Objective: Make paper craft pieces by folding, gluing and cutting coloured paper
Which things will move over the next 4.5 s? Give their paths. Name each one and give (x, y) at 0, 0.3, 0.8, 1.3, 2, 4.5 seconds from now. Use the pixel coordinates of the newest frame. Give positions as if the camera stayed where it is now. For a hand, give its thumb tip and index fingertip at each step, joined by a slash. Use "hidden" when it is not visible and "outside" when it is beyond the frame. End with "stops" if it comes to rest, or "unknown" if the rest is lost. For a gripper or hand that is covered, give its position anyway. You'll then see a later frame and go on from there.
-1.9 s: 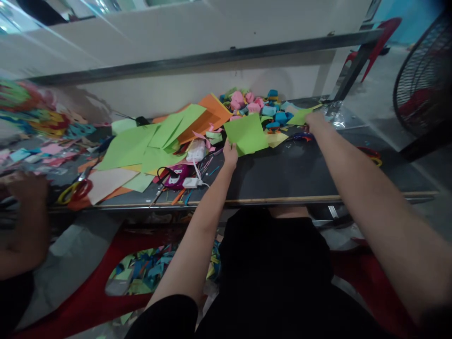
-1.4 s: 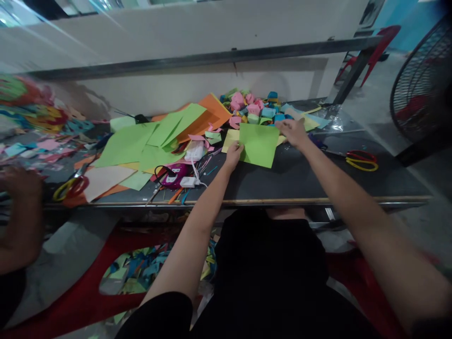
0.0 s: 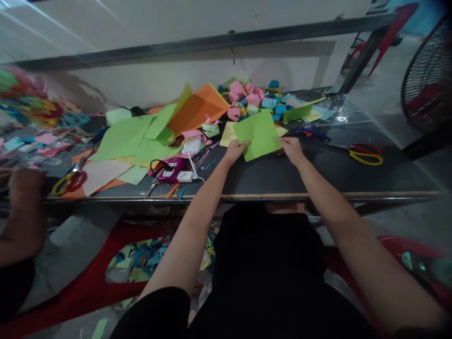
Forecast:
green square paper sheet: (258, 135) (258, 136) (254, 133) (249, 130) (253, 128) (245, 122)
scissors with red and yellow handles: (358, 152) (358, 152) (358, 152) (351, 152) (343, 146) (291, 147)
right hand: (272, 136)/(274, 144) (273, 137)/(274, 142) (296, 134)/(295, 136) (361, 162)/(359, 152) (336, 139)/(329, 151) (298, 132)/(289, 159)

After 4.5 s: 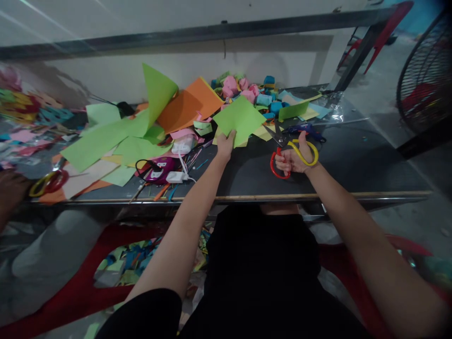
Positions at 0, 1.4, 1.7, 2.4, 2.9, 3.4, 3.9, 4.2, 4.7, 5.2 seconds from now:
green square paper sheet: (239, 120) (243, 119) (243, 120) (241, 119) (244, 122) (246, 124) (246, 124) (250, 127) (248, 125) (251, 127)
left hand: (236, 129)/(234, 129) (238, 128)/(237, 129) (239, 128)/(236, 128) (235, 129)/(235, 130) (238, 130)/(237, 131) (239, 131)/(237, 131) (238, 132)/(237, 131) (243, 136)/(241, 134) (241, 133)/(239, 132) (245, 134)/(242, 133)

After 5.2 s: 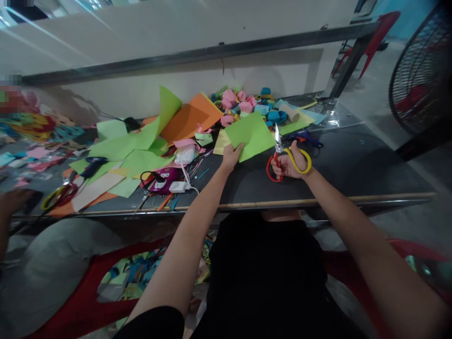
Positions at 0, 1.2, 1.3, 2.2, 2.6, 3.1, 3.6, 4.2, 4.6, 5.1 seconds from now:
green square paper sheet: (250, 136) (253, 138) (253, 138) (251, 137) (249, 138) (253, 141) (252, 141) (255, 144) stops
left hand: (244, 142)/(241, 141) (248, 144)/(245, 145) (247, 144)/(244, 144) (246, 144)/(243, 144) (243, 145)/(241, 145) (248, 147)/(245, 148) (247, 147)/(244, 148) (249, 149)/(246, 150) stops

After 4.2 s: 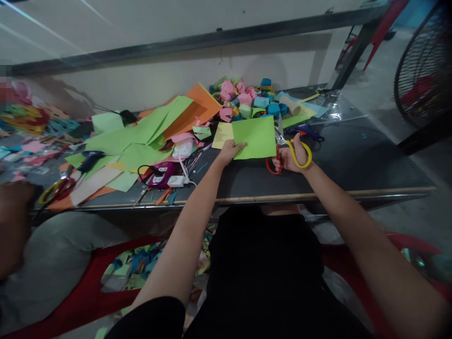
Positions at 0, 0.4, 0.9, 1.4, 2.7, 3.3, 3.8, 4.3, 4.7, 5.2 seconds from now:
green square paper sheet: (254, 137) (255, 138) (256, 140) (256, 142) (248, 155) (253, 156) (255, 141) (259, 142) (258, 146) hidden
scissors with red and yellow handles: (285, 147) (286, 147) (287, 147) (286, 148) (294, 141) (294, 144) (295, 142) (299, 141) (301, 140) hidden
right hand: (298, 129)/(275, 156) (299, 128)/(275, 156) (295, 130)/(276, 157) (297, 130)/(274, 158) (289, 144)/(279, 147) (284, 144)/(280, 147) (284, 142)/(280, 147) (281, 144)/(282, 143) (280, 142)/(283, 140) unknown

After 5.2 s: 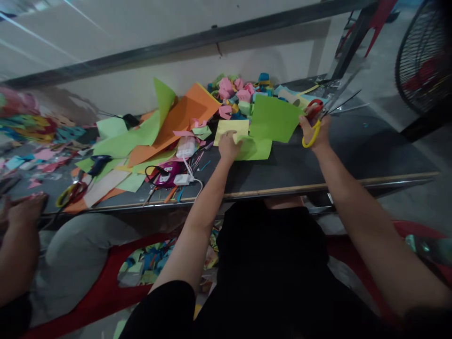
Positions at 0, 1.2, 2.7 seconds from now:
green square paper sheet: hidden (234, 110) (226, 118)
scissors with red and yellow handles: hidden (278, 131) (273, 149)
left hand: (246, 138)/(240, 138) (240, 123)/(235, 119) (254, 117)/(258, 123)

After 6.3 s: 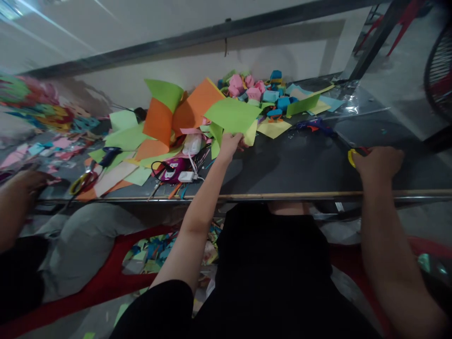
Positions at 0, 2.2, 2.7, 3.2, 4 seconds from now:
green square paper sheet: (232, 115) (282, 121) (279, 123) (265, 137) (257, 128)
green square paper sheet: (220, 141) (241, 129) (260, 166) stops
left hand: (242, 136)/(244, 142) (239, 147)/(244, 140) (257, 148)/(258, 148) (259, 140)/(256, 138) (250, 127)/(248, 135)
right hand: (352, 155)/(365, 152) (292, 127)/(294, 140) (291, 126)/(293, 141) (274, 125)/(280, 130) (273, 146)/(275, 147)

